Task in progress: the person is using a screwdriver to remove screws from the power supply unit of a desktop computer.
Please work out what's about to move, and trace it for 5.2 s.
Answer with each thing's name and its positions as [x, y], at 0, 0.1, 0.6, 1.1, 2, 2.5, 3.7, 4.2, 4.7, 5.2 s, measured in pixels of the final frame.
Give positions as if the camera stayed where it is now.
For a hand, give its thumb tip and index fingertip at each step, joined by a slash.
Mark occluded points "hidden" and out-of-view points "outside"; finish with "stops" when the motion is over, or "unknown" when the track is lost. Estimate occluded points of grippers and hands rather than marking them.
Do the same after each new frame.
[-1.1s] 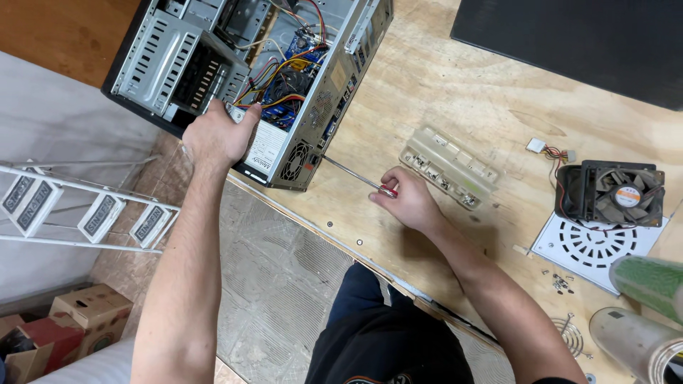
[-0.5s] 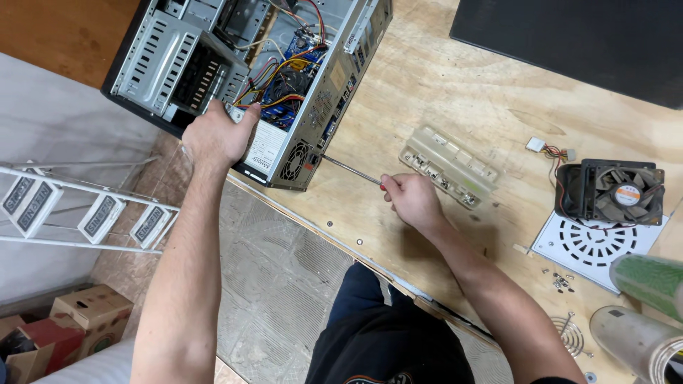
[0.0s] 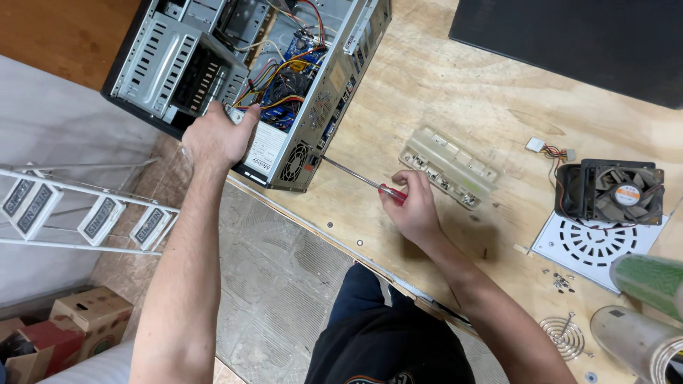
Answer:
red-handled screwdriver: [366, 180] [366, 181] [370, 178] [369, 179] [367, 181] [368, 181] [365, 182] [366, 185] [364, 184] [372, 155]
left hand: [258, 107]/[224, 117] [257, 105]/[222, 115] [259, 105]/[224, 116] [256, 105]/[222, 113] [257, 106]/[223, 115] [260, 107]/[224, 114] [354, 164]/[356, 168] [352, 165]/[354, 162] [353, 177]/[355, 172] [262, 126]/[222, 94]
right hand: [385, 196]/[397, 179] [389, 201]/[391, 185] [397, 188]/[396, 192] [398, 189]/[406, 200] [390, 195]/[395, 175] [387, 195]/[384, 189] [377, 200]/[389, 181] [373, 209]/[380, 184] [391, 194]/[385, 192] [372, 185]/[368, 183]

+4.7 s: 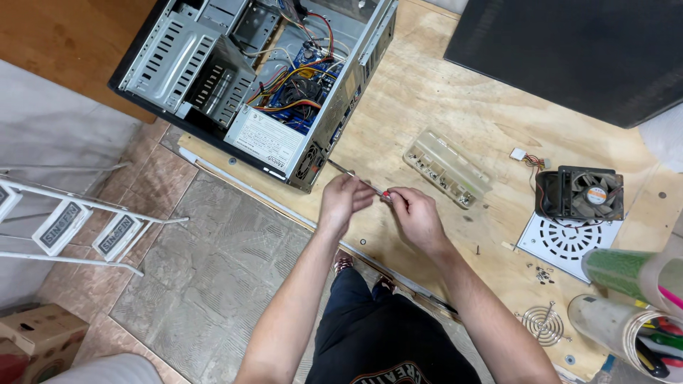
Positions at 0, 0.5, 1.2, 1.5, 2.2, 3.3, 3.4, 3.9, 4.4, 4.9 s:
red-handled screwdriver: [366, 185] [375, 158] [362, 147] [357, 142] [367, 185] [368, 184] stops
left hand: [357, 177]/[356, 174] [281, 123]/[240, 91] [264, 119]/[240, 112] stops
right hand: [393, 194]/[387, 192] [375, 185]/[370, 184] [329, 176]/[339, 165] [344, 162]/[348, 163] [384, 204]/[382, 186] [385, 205]/[382, 188] [385, 205]/[382, 189] [390, 195]/[389, 184] [391, 194]/[394, 181] [399, 188]/[398, 185]

